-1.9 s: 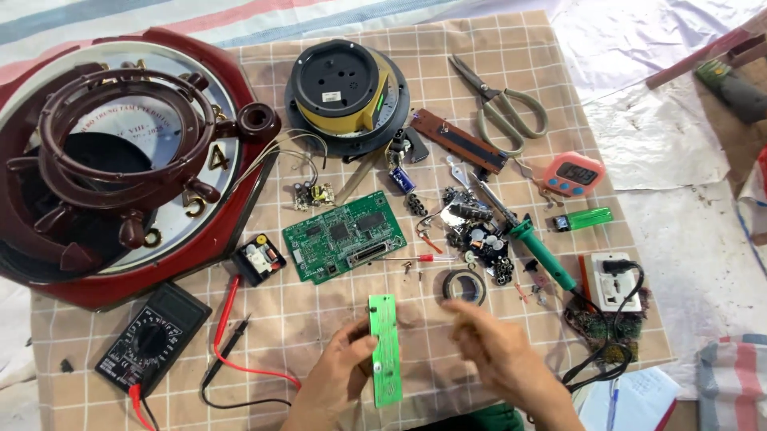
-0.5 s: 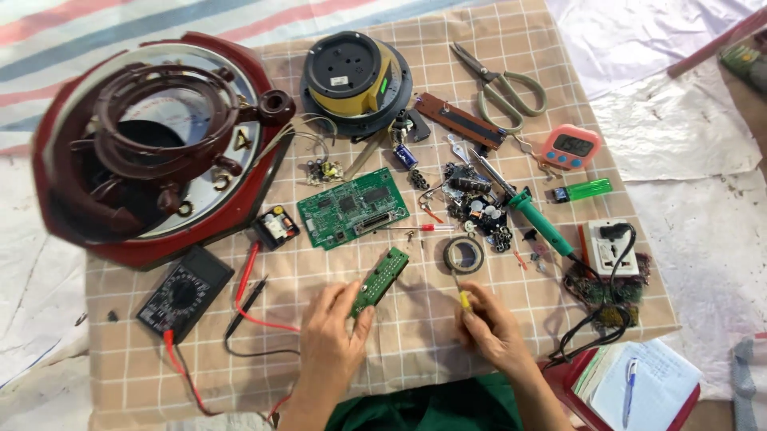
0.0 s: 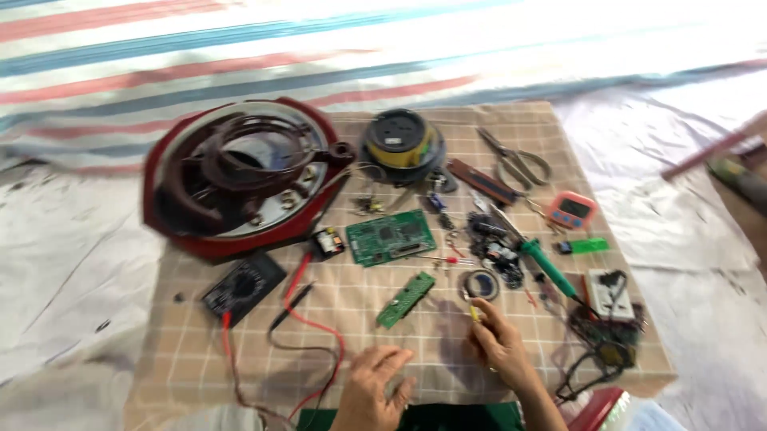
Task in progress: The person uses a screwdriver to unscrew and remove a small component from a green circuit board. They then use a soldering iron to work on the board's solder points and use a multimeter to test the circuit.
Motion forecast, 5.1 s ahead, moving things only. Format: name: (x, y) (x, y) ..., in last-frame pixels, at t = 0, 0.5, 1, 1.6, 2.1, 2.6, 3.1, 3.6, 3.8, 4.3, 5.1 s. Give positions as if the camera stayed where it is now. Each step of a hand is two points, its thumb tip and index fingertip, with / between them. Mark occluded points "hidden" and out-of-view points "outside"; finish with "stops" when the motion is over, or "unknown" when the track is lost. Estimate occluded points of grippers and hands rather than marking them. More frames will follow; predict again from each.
narrow green circuit board: (405, 299) (405, 299) (405, 299) (405, 299) (419, 289) (430, 292) (433, 295) (433, 296) (434, 296) (432, 296) (424, 301)
yellow screwdriver with clear handle: (476, 315) (477, 309) (486, 310) (452, 340) (520, 319) (464, 251) (453, 241) (452, 242) (450, 244) (450, 236) (456, 230)
right hand: (476, 325)/(470, 303) (479, 322)/(473, 303) (489, 323)/(488, 302) (475, 337)/(466, 342) (530, 327)/(525, 320) (473, 252)/(475, 235) (458, 247)/(461, 229) (458, 249)/(461, 230) (453, 248)/(454, 232) (444, 235)/(447, 231) (462, 228)/(441, 239)

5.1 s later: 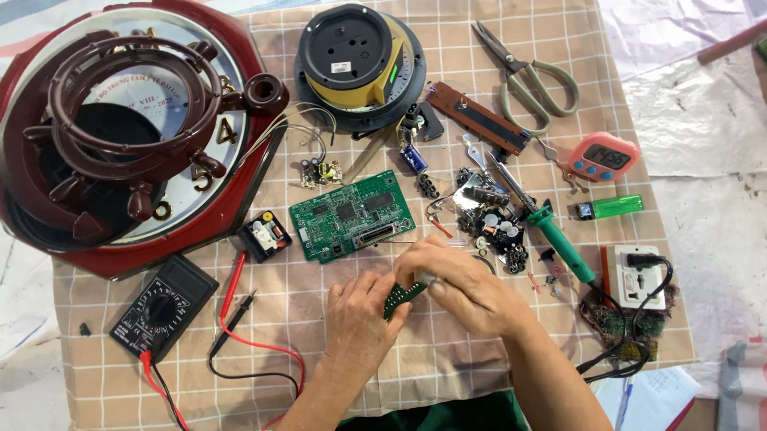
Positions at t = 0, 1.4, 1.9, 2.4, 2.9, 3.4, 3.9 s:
yellow screwdriver with clear handle: (424, 279) (422, 275) (420, 271) (437, 267) (448, 278) (447, 282) (425, 276)
left hand: (405, 305)/(397, 278) (409, 304)/(405, 291) (408, 305)/(405, 292) (409, 307)/(408, 275) (408, 307)/(409, 283) (410, 308)/(408, 279) (406, 309)/(402, 305)
right hand: (433, 287)/(402, 285) (418, 283)/(409, 270) (406, 275)/(408, 271) (434, 273)/(414, 268) (446, 299)/(410, 279) (466, 287)/(426, 280) (438, 279)/(404, 256)

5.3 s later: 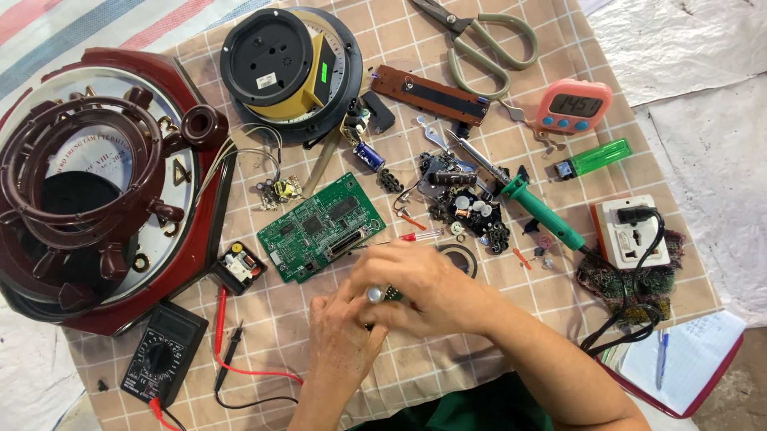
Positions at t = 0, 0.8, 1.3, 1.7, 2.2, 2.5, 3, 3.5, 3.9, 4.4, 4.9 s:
narrow green circuit board: (373, 318) (374, 314) (353, 284) (342, 268) (321, 283) (321, 283) (321, 283) (313, 285) (322, 278) (323, 280) (321, 288)
yellow screwdriver with clear handle: (375, 293) (397, 282) (513, 215) (498, 218) (505, 213) (505, 215) (421, 234) stops
left hand: (387, 321)/(381, 311) (392, 311)/(384, 292) (364, 288)/(349, 259) (356, 282)/(345, 253) (407, 262)/(400, 252) (414, 256)/(407, 266) (326, 280)/(325, 267) (358, 254)/(357, 256) (363, 254)/(365, 259) (362, 273)/(371, 265) (366, 290)/(368, 270)
right hand: (357, 317)/(353, 295) (368, 296)/(378, 285) (499, 211)/(502, 208) (481, 217)/(486, 213) (488, 215)/(493, 207) (484, 215)/(488, 212) (406, 246)/(402, 237) (406, 243)/(399, 239) (405, 246)/(398, 242) (405, 246)/(407, 247) (404, 248)/(404, 247)

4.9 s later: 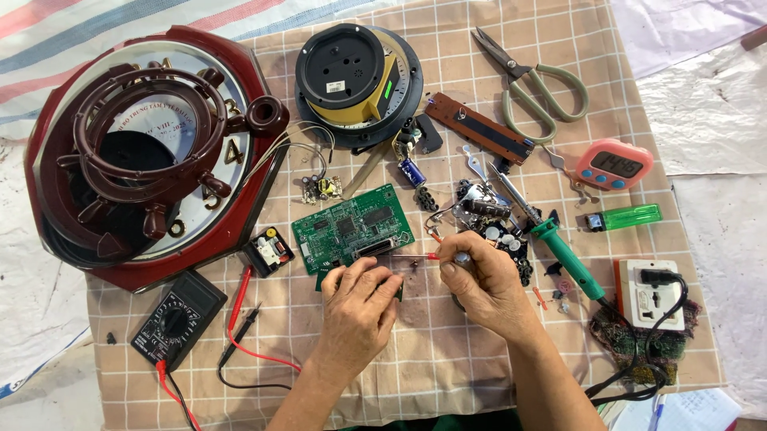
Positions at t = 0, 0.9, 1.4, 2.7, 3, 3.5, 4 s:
narrow green circuit board: (358, 285) (349, 300) (359, 316) (355, 316) (357, 319) (358, 324) (345, 332)
yellow screwdriver with clear handle: (461, 259) (465, 266) (466, 269) (405, 297) (412, 298) (427, 299) (445, 301)
left hand: (393, 297)/(399, 278) (370, 297)/(372, 295) (390, 335)/(366, 292) (390, 325)/(380, 273) (393, 326)/(381, 275) (388, 330)/(387, 291) (376, 314)/(378, 277)
right hand: (445, 263)/(443, 263) (415, 277)/(405, 266) (404, 265)/(390, 258) (396, 298)/(391, 288) (390, 301)/(376, 284) (400, 303)/(377, 281) (437, 296)/(428, 285)

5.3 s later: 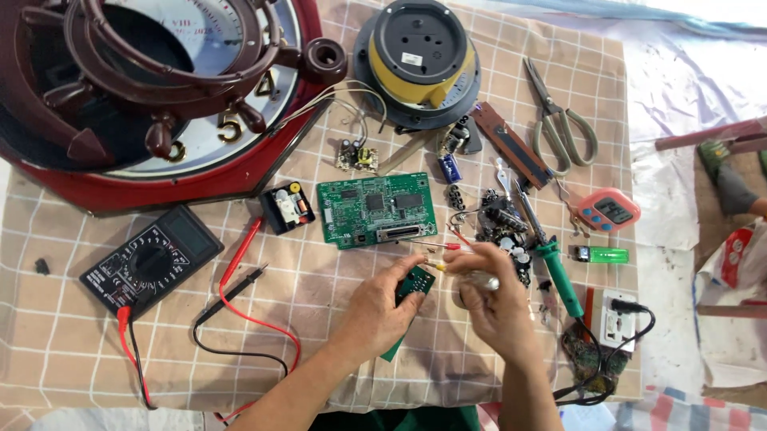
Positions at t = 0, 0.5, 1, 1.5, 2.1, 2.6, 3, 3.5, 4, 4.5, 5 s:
yellow screwdriver with clear handle: (467, 275) (501, 287) (492, 282) (489, 284) (488, 288) (489, 287) (489, 285) (492, 276) stops
left hand: (421, 296)/(424, 254) (424, 294)/(426, 264) (429, 296)/(434, 264) stops
right hand: (462, 282)/(471, 246) (507, 295)/(497, 273) (494, 288)/(483, 271) (491, 289)/(479, 273) (494, 295)/(482, 279) (481, 294)/(483, 271) (482, 294)/(479, 270) (487, 289)/(485, 261) (497, 295)/(487, 269) (496, 292)/(488, 271) (490, 289)/(484, 272)

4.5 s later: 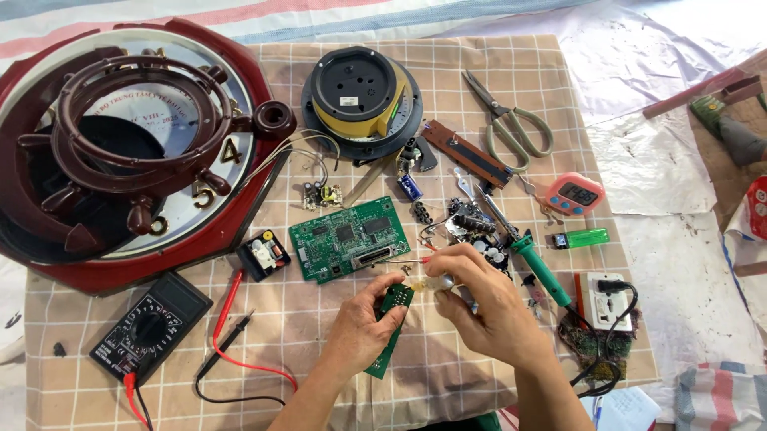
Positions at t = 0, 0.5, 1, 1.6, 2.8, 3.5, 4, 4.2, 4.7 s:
yellow screwdriver with clear handle: (434, 283) (434, 281) (428, 285) (436, 278) (434, 275) (436, 289) (432, 294) (426, 295) (435, 300)
right hand: (440, 292)/(429, 274) (429, 290)/(424, 276) (422, 289)/(423, 277) (414, 294)/(429, 267) (427, 280)/(424, 273) (445, 295)/(414, 286) (444, 303)/(411, 288) (431, 302)/(416, 291) (432, 306)/(419, 300)

